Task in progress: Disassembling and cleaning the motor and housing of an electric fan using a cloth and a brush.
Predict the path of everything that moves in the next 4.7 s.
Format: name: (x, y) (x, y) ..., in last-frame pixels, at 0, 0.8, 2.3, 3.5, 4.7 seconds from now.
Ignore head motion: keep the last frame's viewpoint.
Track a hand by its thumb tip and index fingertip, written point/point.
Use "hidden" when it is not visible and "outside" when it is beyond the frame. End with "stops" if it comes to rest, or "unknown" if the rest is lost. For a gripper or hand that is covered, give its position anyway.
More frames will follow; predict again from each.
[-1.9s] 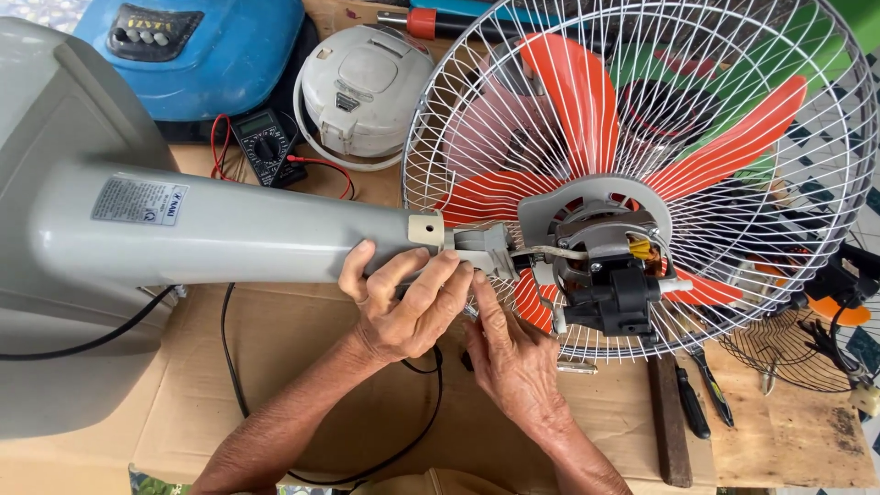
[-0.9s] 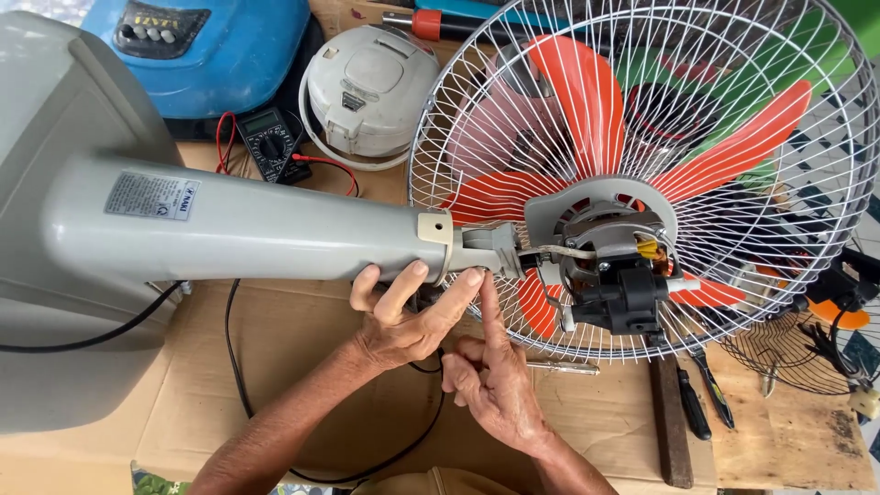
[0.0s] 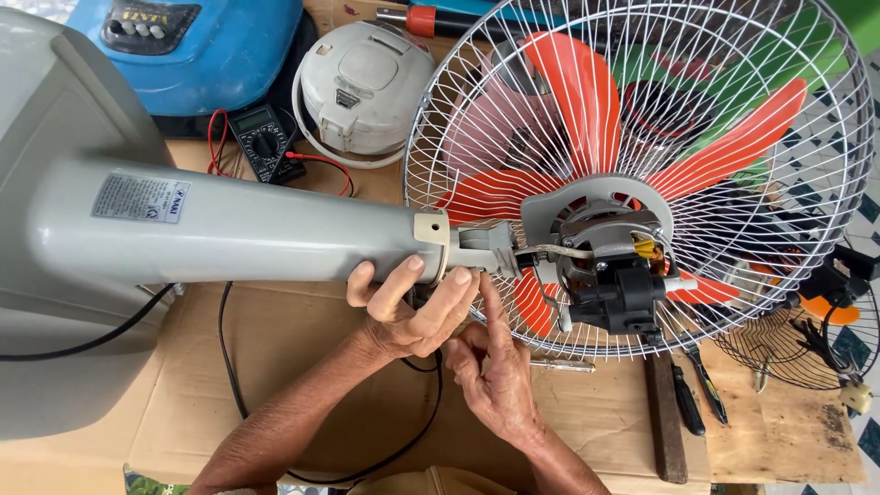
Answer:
right hand: (461, 343)/(491, 278) (473, 341)/(506, 283) (481, 331)/(497, 287) (482, 326)/(501, 282) (479, 319)/(490, 282)

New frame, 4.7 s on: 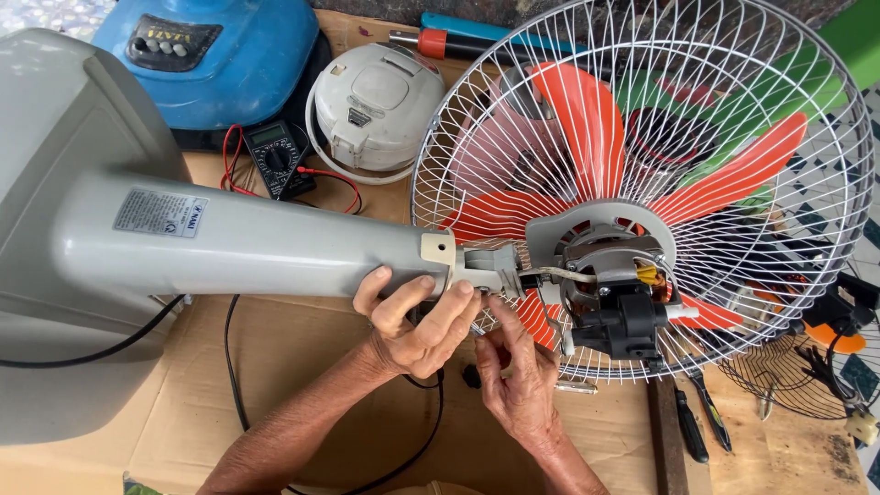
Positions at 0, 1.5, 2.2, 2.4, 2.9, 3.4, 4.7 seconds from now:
left hand: (476, 297)/(478, 297) (471, 287)/(471, 289) (474, 264)/(466, 218) (454, 260)/(464, 224) (477, 267)/(483, 272) (474, 281)/(472, 294) (474, 307)/(461, 315)
right hand: (484, 337)/(497, 301) (478, 328)/(489, 299) (422, 360)/(489, 296) (432, 373)/(491, 294) (481, 349)/(496, 296) (487, 347)/(495, 299) (501, 316)/(508, 299)

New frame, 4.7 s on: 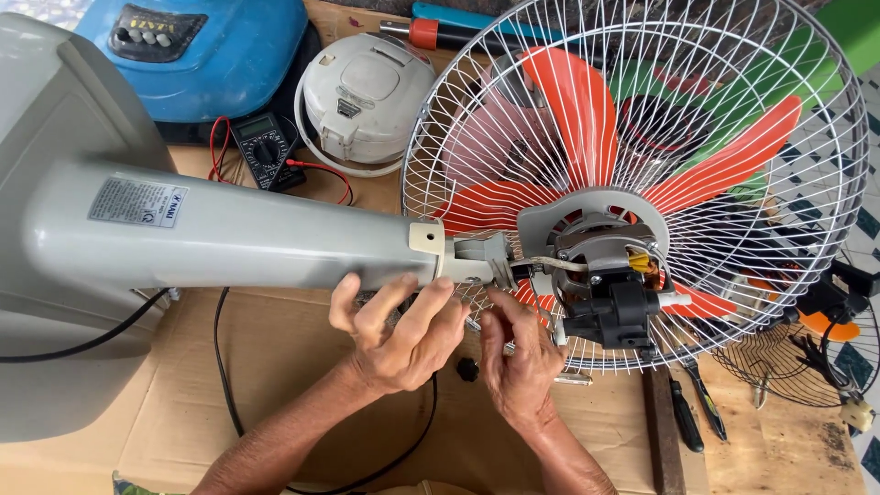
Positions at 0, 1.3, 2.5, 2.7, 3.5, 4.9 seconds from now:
small metal nut: hidden hidden hidden (452, 348) (456, 315) (460, 324)
left hand: (459, 304)/(447, 312) (386, 346)/(384, 346) (410, 369)/(408, 354) (442, 379)/(439, 351) (444, 335)/(445, 309) (452, 330)/(449, 317)
right hand: (489, 312)/(496, 295) (432, 392)/(438, 382) (437, 375)/(445, 370) (455, 354)/(462, 341) (464, 324)/(467, 317) (468, 332)/(468, 323)

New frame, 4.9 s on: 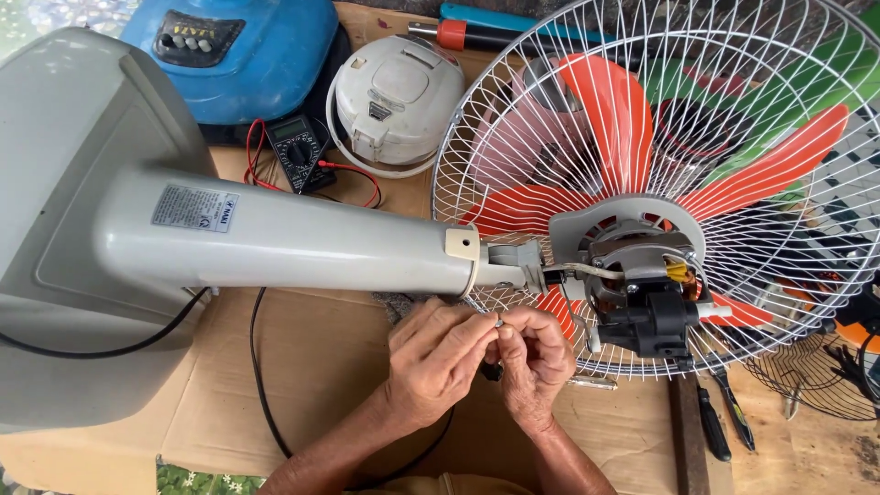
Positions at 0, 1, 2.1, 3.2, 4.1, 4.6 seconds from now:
left hand: (494, 328)/(492, 314) (492, 277)/(486, 248) (502, 292)/(503, 298) (505, 284)/(507, 275) (503, 266)/(509, 267) (502, 265)/(511, 247)
right hand: (506, 329)/(505, 320) (515, 289)/(521, 293) (514, 323)/(525, 296) (508, 330)/(520, 294) (501, 334)/(517, 294) (496, 334)/(517, 294)

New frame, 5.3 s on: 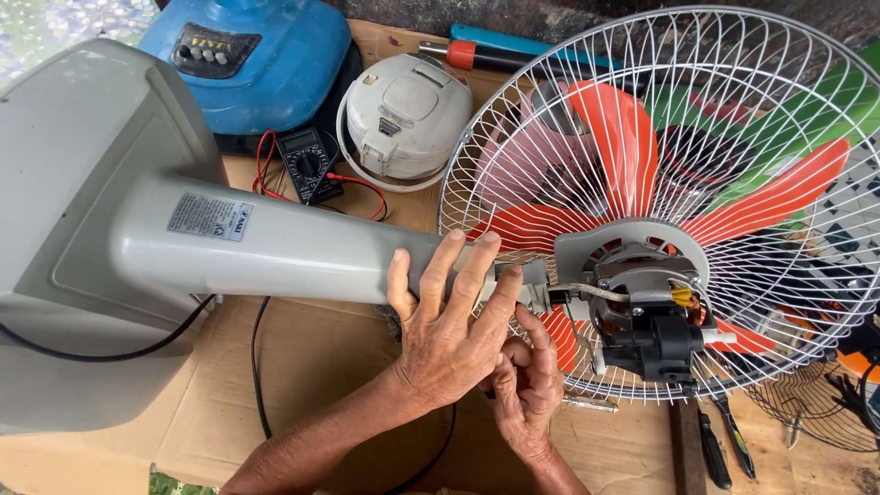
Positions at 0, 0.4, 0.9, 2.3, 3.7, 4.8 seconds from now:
left hand: (502, 279)/(514, 273) (510, 270)/(525, 251) (590, 283)/(595, 258) (506, 321)/(503, 311) (514, 305)/(507, 308) (513, 310)/(515, 299)
right hand: (501, 359)/(522, 313) (495, 367)/(522, 313) (484, 398)/(520, 323) (491, 364)/(526, 317) (519, 384)/(537, 355) (509, 385)/(517, 366)

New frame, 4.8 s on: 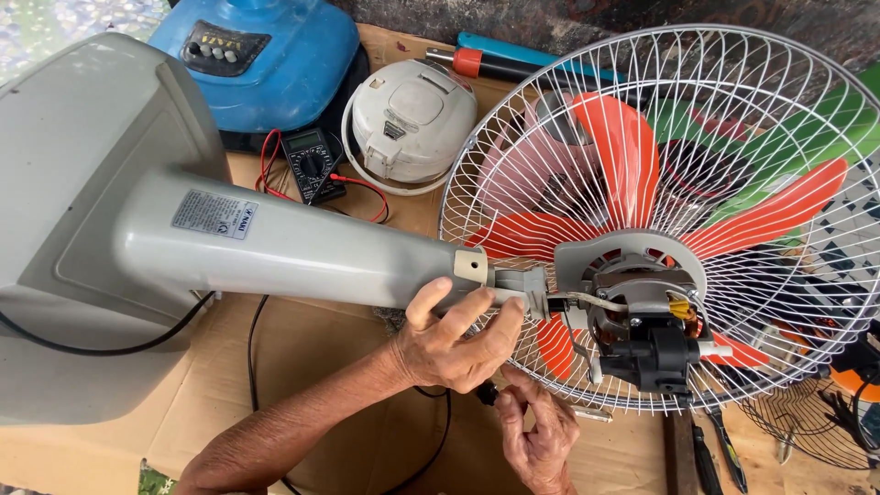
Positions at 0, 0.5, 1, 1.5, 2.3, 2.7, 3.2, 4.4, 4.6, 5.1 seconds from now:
small metal nut: hidden hidden hidden hidden (509, 339) (506, 341) hidden hidden hidden (508, 363)
left hand: (513, 318)/(515, 307) (513, 326)/(521, 304) (524, 328)/(526, 311) (513, 318)/(511, 311) (507, 307)/(505, 307) (504, 315)/(501, 313) (509, 319)/(504, 320) (509, 342)/(521, 315) (516, 340)/(526, 319) (443, 390)/(452, 355)
right hand: (506, 393)/(515, 375) (510, 394)/(542, 405) (505, 390)/(509, 377) (512, 387)/(514, 368) (513, 350)/(519, 317) (502, 351)/(519, 320) (498, 356)/(524, 321) (513, 336)/(532, 306) (515, 334)/(529, 312) (505, 370)/(521, 358)

